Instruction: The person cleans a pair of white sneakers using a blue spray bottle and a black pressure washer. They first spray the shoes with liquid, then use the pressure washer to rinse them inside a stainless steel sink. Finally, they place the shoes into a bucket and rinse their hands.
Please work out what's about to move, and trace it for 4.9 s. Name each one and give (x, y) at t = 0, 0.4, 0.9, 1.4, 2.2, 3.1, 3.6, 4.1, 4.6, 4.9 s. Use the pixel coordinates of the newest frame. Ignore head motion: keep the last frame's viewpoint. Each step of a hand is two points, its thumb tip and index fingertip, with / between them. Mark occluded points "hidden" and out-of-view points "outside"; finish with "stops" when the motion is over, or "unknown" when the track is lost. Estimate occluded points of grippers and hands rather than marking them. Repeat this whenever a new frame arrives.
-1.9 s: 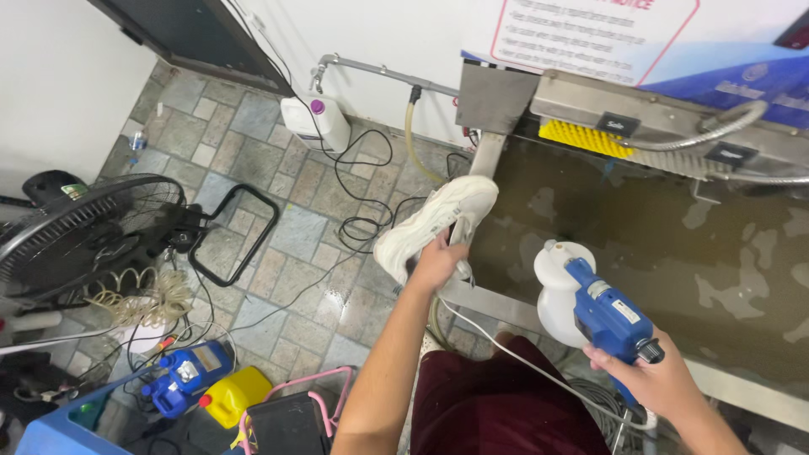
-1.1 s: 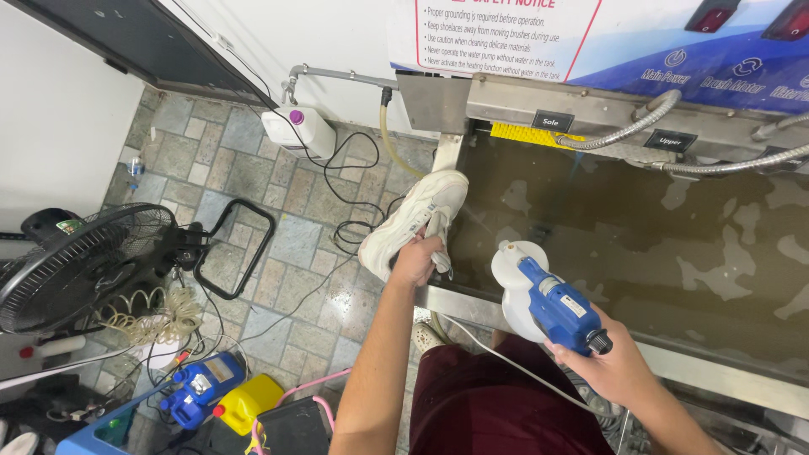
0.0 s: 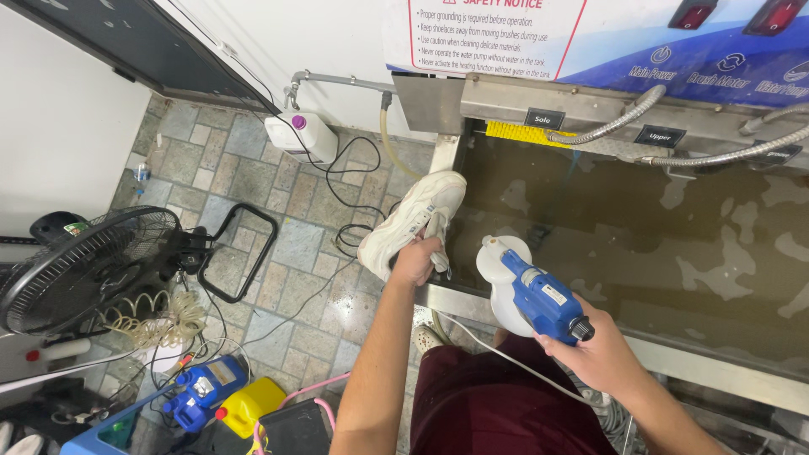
white sneaker: (413, 220) (414, 220) (416, 208) (419, 207) (419, 206) (423, 213) (441, 213) (446, 221) (441, 237) (439, 248)
blue spray gun with white bottle: (535, 296) (536, 298) (540, 299) (540, 293) (542, 290) (561, 300) (585, 308) (582, 318) (558, 359) (532, 397)
left hand: (439, 247)/(441, 219) (438, 244)/(440, 229) (408, 217)/(415, 214) (413, 210)/(427, 203) (414, 208)/(427, 200) (440, 244)/(432, 202) (468, 272)/(456, 216) (466, 249)/(450, 235) (434, 226)/(428, 218) (434, 247)/(431, 238)
right hand: (541, 340)/(539, 309) (542, 342)/(542, 326) (546, 343)/(547, 327) (544, 335)/(545, 315) (545, 332)/(547, 313) (562, 343)/(559, 323) (582, 352)/(577, 334) (585, 363)/(583, 347) (563, 407)/(565, 388) (536, 449)/(535, 406)

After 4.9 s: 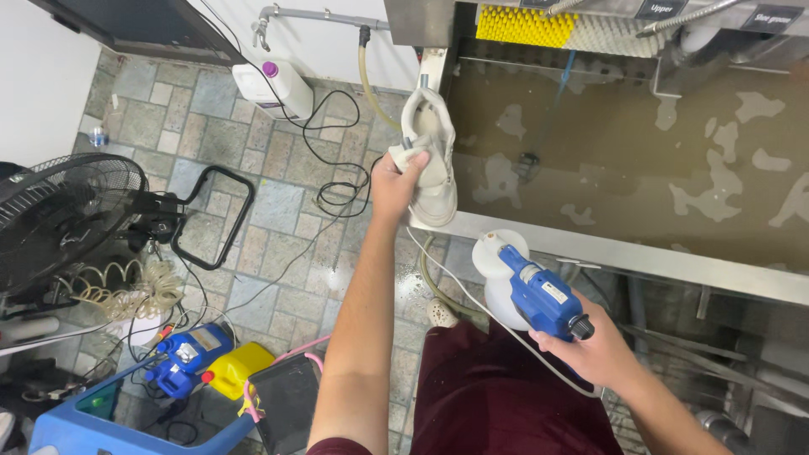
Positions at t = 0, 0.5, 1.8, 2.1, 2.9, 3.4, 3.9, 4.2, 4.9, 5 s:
left hand: (425, 157)/(421, 150) (415, 150)/(423, 144) (414, 144)/(428, 144) (413, 144)/(427, 143) (414, 143)/(428, 145) (414, 143)/(429, 147) (414, 143)/(429, 149) (412, 143)/(429, 149) stops
right hand: (538, 338)/(536, 299) (537, 350)/(538, 309) (539, 339)/(542, 314) (539, 336)/(540, 304) stops

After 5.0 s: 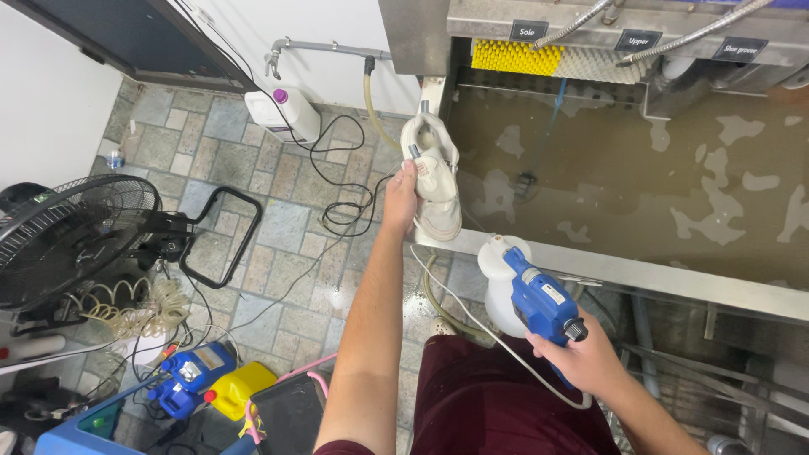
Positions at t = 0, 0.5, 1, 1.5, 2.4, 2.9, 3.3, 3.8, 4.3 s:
blue spray gun with white bottle: (531, 296) (531, 297) (533, 293) (524, 298) (547, 283) (548, 275) (548, 269) (546, 265) (542, 264)
left hand: (408, 162)/(429, 167) (409, 163)/(429, 168) (409, 162)/(430, 168) (409, 163)/(428, 168) (447, 162)/(418, 170) (427, 128)/(426, 154) (425, 126)/(424, 156) (427, 128)/(423, 158) (420, 123)/(426, 155)
right hand: (533, 337)/(536, 317) (534, 339)/(534, 318) (536, 335)/(537, 316) (528, 340)/(529, 301) (555, 324)/(559, 288) (555, 317)/(558, 287) (554, 312)/(555, 277) (551, 307)/(553, 268) (546, 306)/(545, 271)

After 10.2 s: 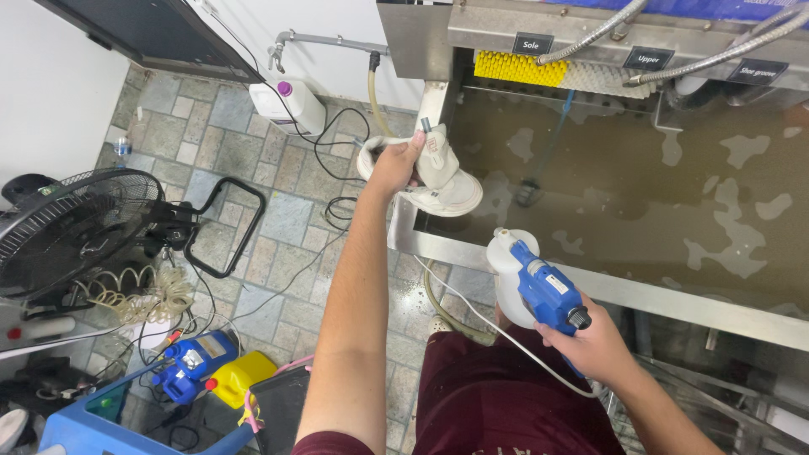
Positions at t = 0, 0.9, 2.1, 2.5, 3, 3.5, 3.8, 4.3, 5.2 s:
white sneaker: (429, 176) (428, 175) (406, 185) (407, 189) (409, 189) (409, 190) (409, 190) (407, 190) (324, 284)
blue spray gun with white bottle: (538, 287) (530, 286) (560, 277) (552, 269) (551, 268) (548, 272) (548, 272) (542, 274) (397, 13)
left hand: (421, 133)/(425, 164) (422, 134)/(425, 162) (401, 202)/(397, 189) (409, 203)/(404, 190) (412, 207)/(407, 197) (413, 208)/(408, 197) (412, 208)/(407, 198) (412, 208)/(407, 197) (351, 306)/(338, 294)
right hand: (542, 329)/(544, 299) (539, 328)/(545, 293) (565, 318)/(563, 308) (557, 310)/(563, 295) (553, 311)/(557, 298) (550, 318)/(552, 296) (550, 317)/(551, 297) (545, 319)/(546, 294) (386, 61)/(386, 22)

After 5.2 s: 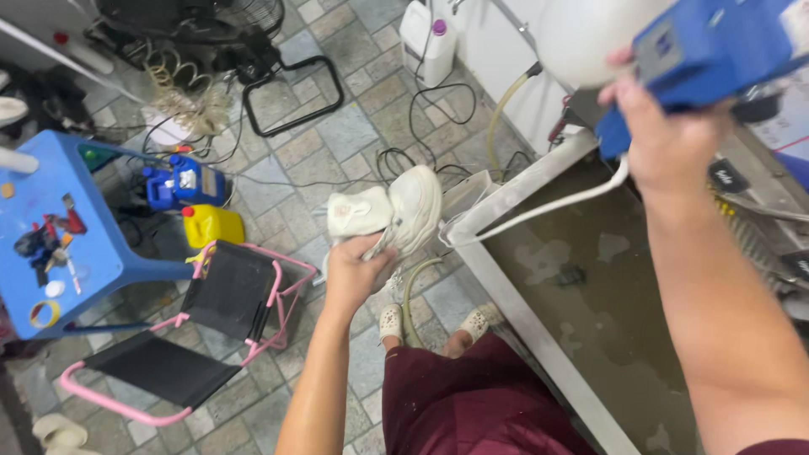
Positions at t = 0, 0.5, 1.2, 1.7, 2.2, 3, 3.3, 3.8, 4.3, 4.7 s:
white sneaker: (386, 217) (466, 218) (602, 241) (643, 309) (666, 340) outside outside outside outside outside
blue spray gun with white bottle: (676, 57) hidden hidden outside outside hidden hidden hidden hidden hidden
left hand: (393, 252)/(389, 234) (451, 258)/(469, 240) (559, 264)/(593, 262) (601, 306)/(634, 320) (621, 337)/(653, 353) outside outside outside outside outside
right hand: (626, 88)/(661, 56) (781, 4)/outside outside unknown

